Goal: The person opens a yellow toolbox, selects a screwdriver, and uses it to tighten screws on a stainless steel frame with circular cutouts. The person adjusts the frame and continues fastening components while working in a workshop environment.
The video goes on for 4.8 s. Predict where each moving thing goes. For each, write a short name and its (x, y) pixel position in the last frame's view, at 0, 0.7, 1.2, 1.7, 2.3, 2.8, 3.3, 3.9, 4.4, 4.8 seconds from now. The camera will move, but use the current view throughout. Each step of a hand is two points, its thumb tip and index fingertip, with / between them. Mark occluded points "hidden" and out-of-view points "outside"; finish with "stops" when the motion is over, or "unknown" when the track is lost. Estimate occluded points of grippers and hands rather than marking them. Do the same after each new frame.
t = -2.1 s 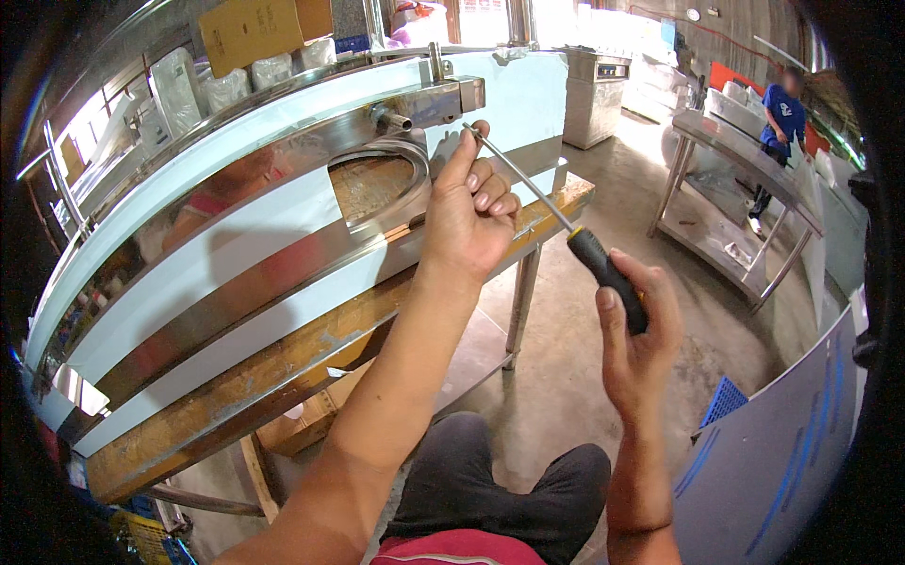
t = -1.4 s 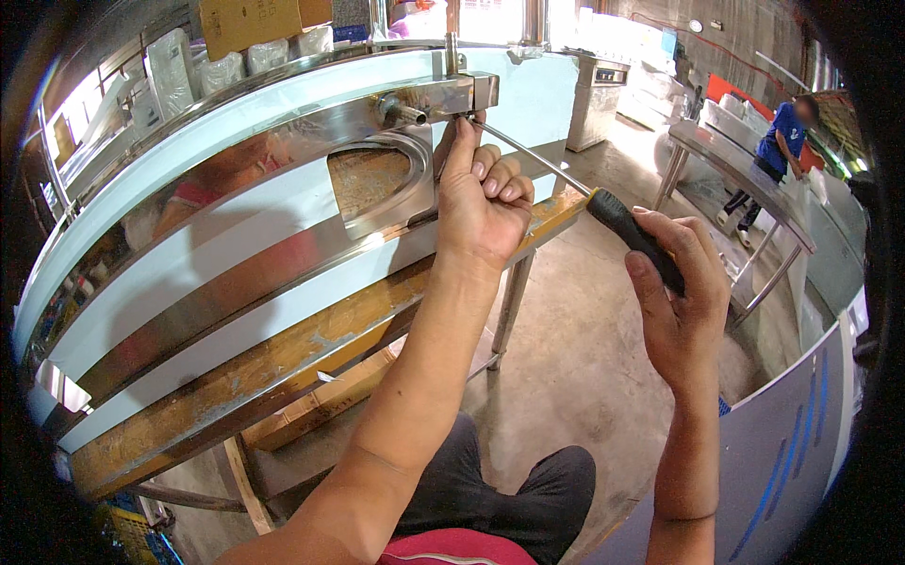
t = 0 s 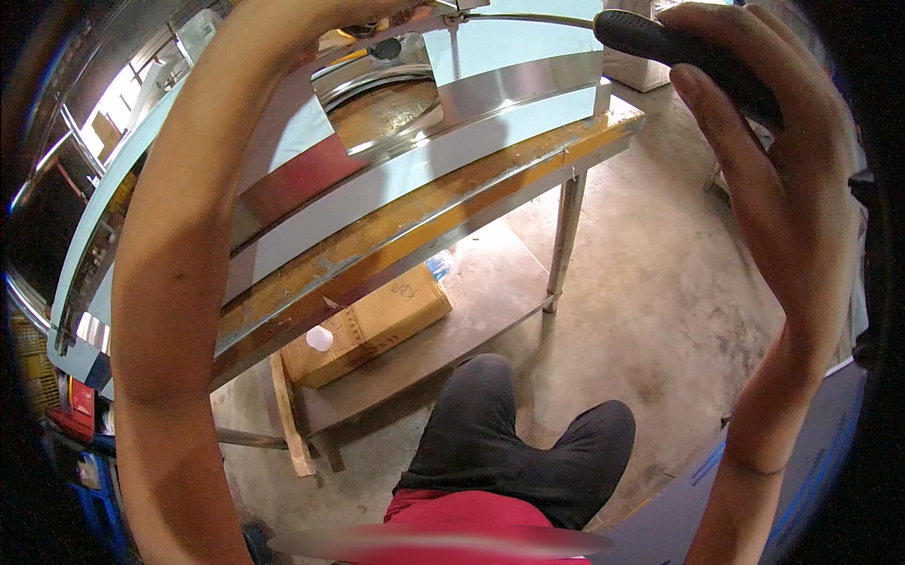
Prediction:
black and yellow screwdriver: (611, 27) (600, 72) (587, 57) (592, 53) (599, 47) (604, 48) (594, 55) (581, 66) (569, 53) (543, 42)
small metal screw: (458, 18) (457, 20) (447, 21) (440, 19) hidden hidden hidden (450, 22) (429, 16) (414, 13)
right hand: (697, 99)/(680, 42) (682, 152)/(666, 90) (706, 154)/(719, 86) (712, 113)/(733, 39) (737, 124)/(732, 59) (726, 166)/(738, 88) unknown

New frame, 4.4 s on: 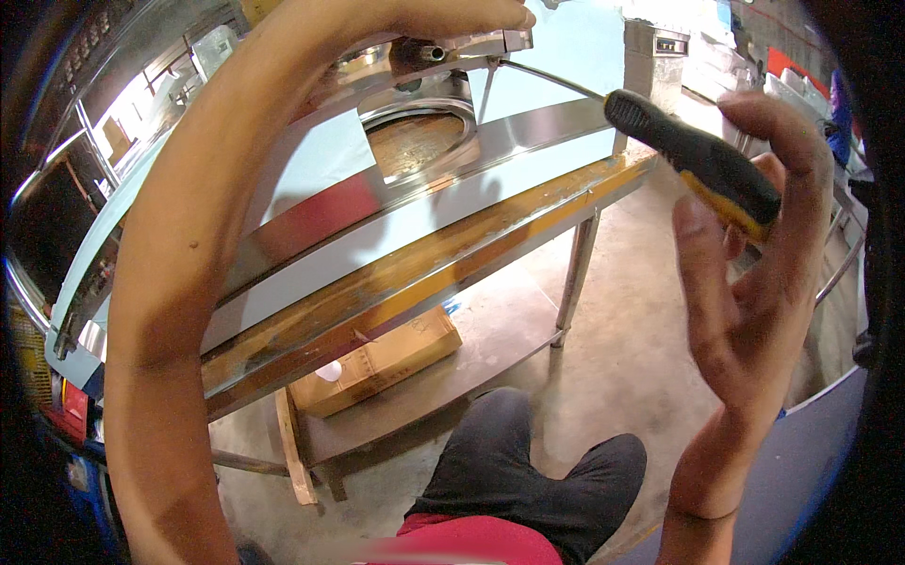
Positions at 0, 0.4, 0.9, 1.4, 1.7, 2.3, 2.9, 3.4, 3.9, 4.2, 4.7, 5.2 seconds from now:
black and yellow screwdriver: (622, 110) (610, 103) (621, 99) (623, 101) (635, 109) (638, 119) (622, 106) (622, 104) stops
small metal screw: (499, 61) (495, 58) (491, 58) (490, 63) (493, 64) (498, 66) (502, 68) (492, 65) (490, 61) (485, 61) stops
left hand: (519, 15)/(484, 21) (520, 15)/(488, 22) (517, 15)/(486, 30) outside/(448, 0) (368, 101)/(347, 48) (359, 85)/(328, 58) (361, 85)/(332, 51) (355, 85)/(333, 49) (359, 86)/(338, 48) (359, 87)/(338, 48) (353, 91)/(330, 61) (351, 91)/(327, 66)
right hand: (713, 175)/(713, 127) (709, 177)/(713, 105) (713, 157)/(705, 116) (712, 142)/(715, 103) (709, 183)/(718, 107) (704, 198)/(714, 121) (719, 170)/(734, 107) (737, 154)/(733, 92) (726, 154)/(730, 88) (729, 157)/(724, 110) (728, 151)/(728, 87) (728, 137)/(726, 74)

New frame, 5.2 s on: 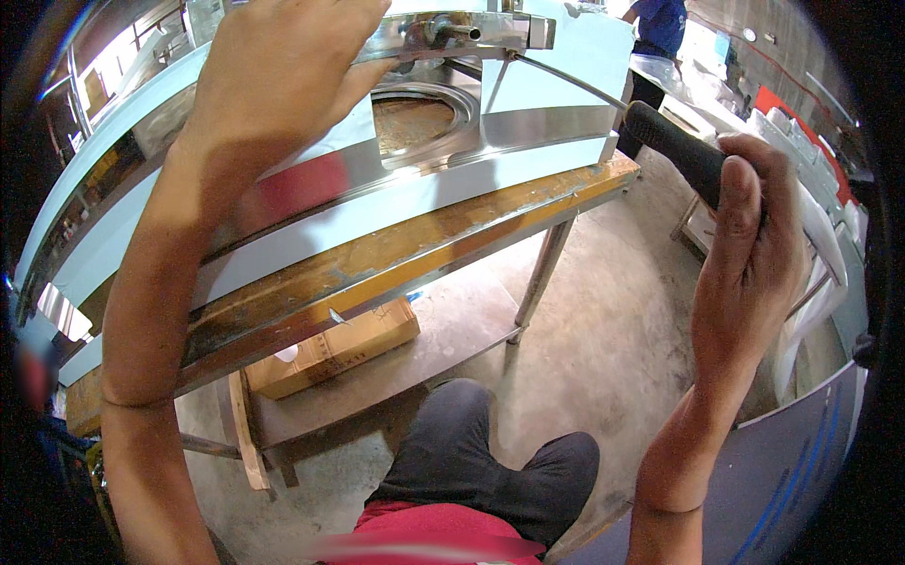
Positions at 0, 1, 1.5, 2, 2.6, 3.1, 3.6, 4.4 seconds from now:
black and yellow screwdriver: (636, 117) (634, 121) (637, 119) (634, 123) (653, 123) (653, 125) (644, 122) (650, 125)
left hand: (368, 59)/(352, 28) (373, 58)/(364, 13) (373, 60)/(361, 17) (368, 58)/(360, 16) (363, 59)/(352, 15) (365, 58)/(351, 20) (366, 60)/(350, 23) (367, 61)/(352, 29)
right hand: (732, 169)/(739, 116) (723, 166)/(727, 143) (738, 172)/(736, 139) (724, 170)/(723, 149) (730, 170)/(724, 133) (721, 145)/(717, 137) (710, 174)/(710, 146) (708, 178)/(719, 148)

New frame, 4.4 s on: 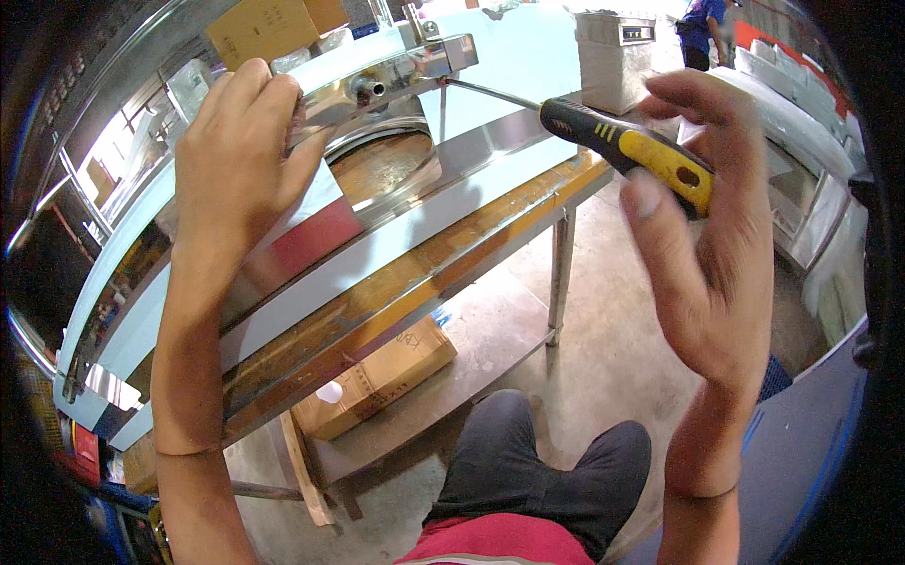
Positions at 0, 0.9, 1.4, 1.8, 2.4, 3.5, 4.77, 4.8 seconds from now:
black and yellow screwdriver: (557, 116) (538, 119) (543, 114) (757, 99) hidden hidden (213, 536) (214, 534)
left hand: (311, 132)/(285, 110) (330, 140)/(302, 113) (327, 137)/(301, 110) (316, 139)/(290, 113) (290, 113)/(304, 91) unknown
right hand: (637, 150)/(647, 110) (618, 195)/(635, 133) (600, 176)/(639, 131) (812, 169)/(784, 139) unknown

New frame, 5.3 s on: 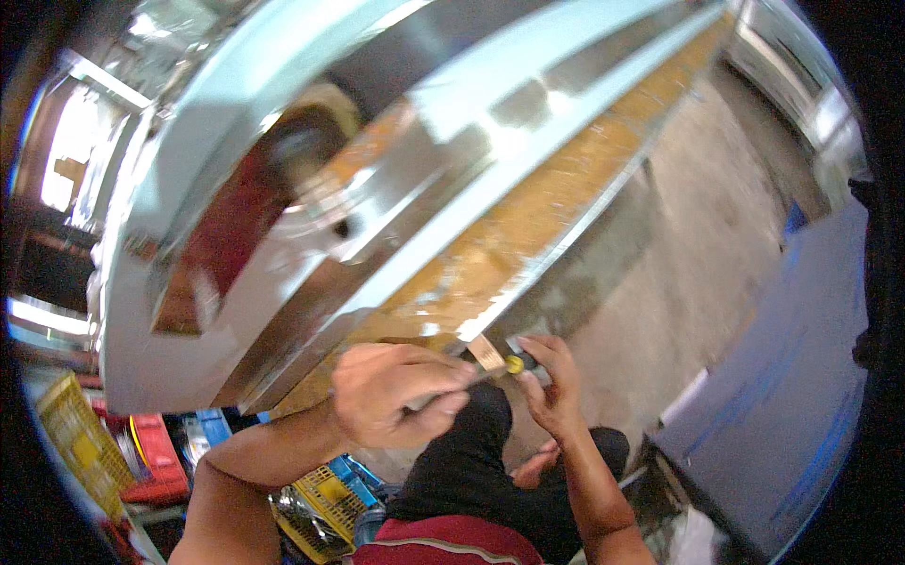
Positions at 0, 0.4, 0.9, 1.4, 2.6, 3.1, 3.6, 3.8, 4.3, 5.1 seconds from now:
black and yellow screwdriver: (512, 364) (514, 344) (523, 329) (541, 325) (496, 334) (439, 444) (356, 532) (361, 513) (390, 493) (401, 504)
small metal screw: hidden (410, 331) (350, 320) (340, 178) (245, 249) (217, 357) (204, 376) (199, 384) (208, 351) (195, 389)
left hand: (454, 386)/(451, 369) (416, 347)/(419, 315) (382, 362)/(325, 283) (207, 304)/(149, 260) (184, 278)/(165, 263) (177, 280)/(158, 255) (255, 378)/(234, 382) (467, 549)/outside (495, 539)/outside (484, 510)/outside
right hand: (518, 372)/(522, 341) (512, 375)/(523, 344) (521, 376)/(536, 342) (557, 379)/(571, 341) (549, 388)/(555, 358) (597, 533)/outside outside outside outside/(630, 563) (526, 563)/outside

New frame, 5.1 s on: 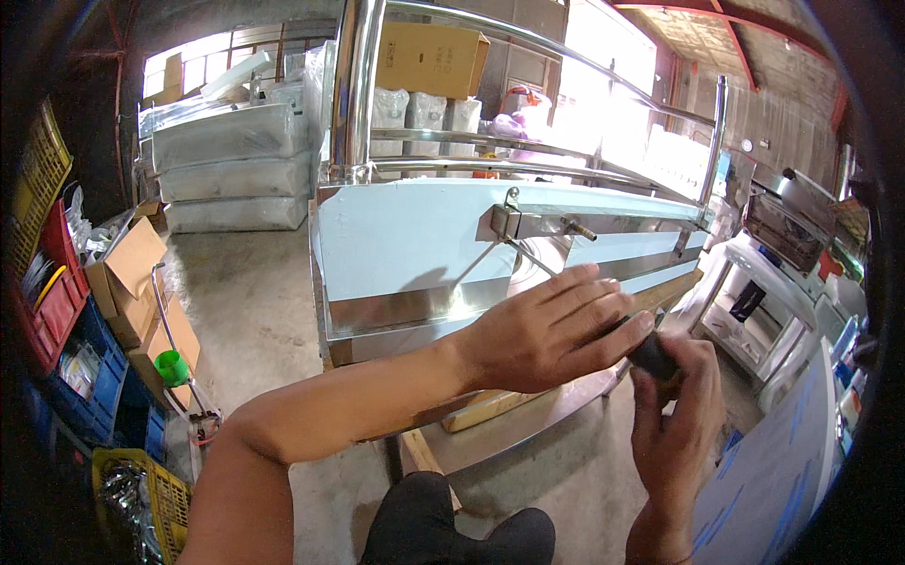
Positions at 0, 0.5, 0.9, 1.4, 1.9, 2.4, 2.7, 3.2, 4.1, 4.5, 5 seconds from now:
black and yellow screwdriver: (594, 307) (593, 307) (604, 323) (604, 325) (596, 313) (592, 309) (592, 309) (594, 313) stops
small metal screw: (506, 240) (507, 240) (509, 238) (552, 243) (521, 236) (505, 237) (506, 236) (506, 237) (521, 237) (540, 239) (511, 235)
left hand: (610, 341)/(636, 315) (611, 343)/(648, 316) (597, 339)/(635, 302) (584, 335)/(616, 304) (594, 338)/(625, 309) (611, 341)/(622, 313) (608, 349)/(627, 322) (607, 341)/(622, 315) (595, 333)/(610, 311) (592, 334)/(621, 309) (599, 343)/(620, 319)
right hand: (636, 367)/(664, 339) (637, 369)/(663, 336) (624, 380)/(653, 342) (602, 374)/(646, 336) (619, 369)/(647, 331) (634, 368)/(657, 345) (626, 365)/(651, 341) (627, 369)/(648, 345) (603, 373)/(645, 338) (601, 367)/(638, 334) (613, 366)/(640, 333)

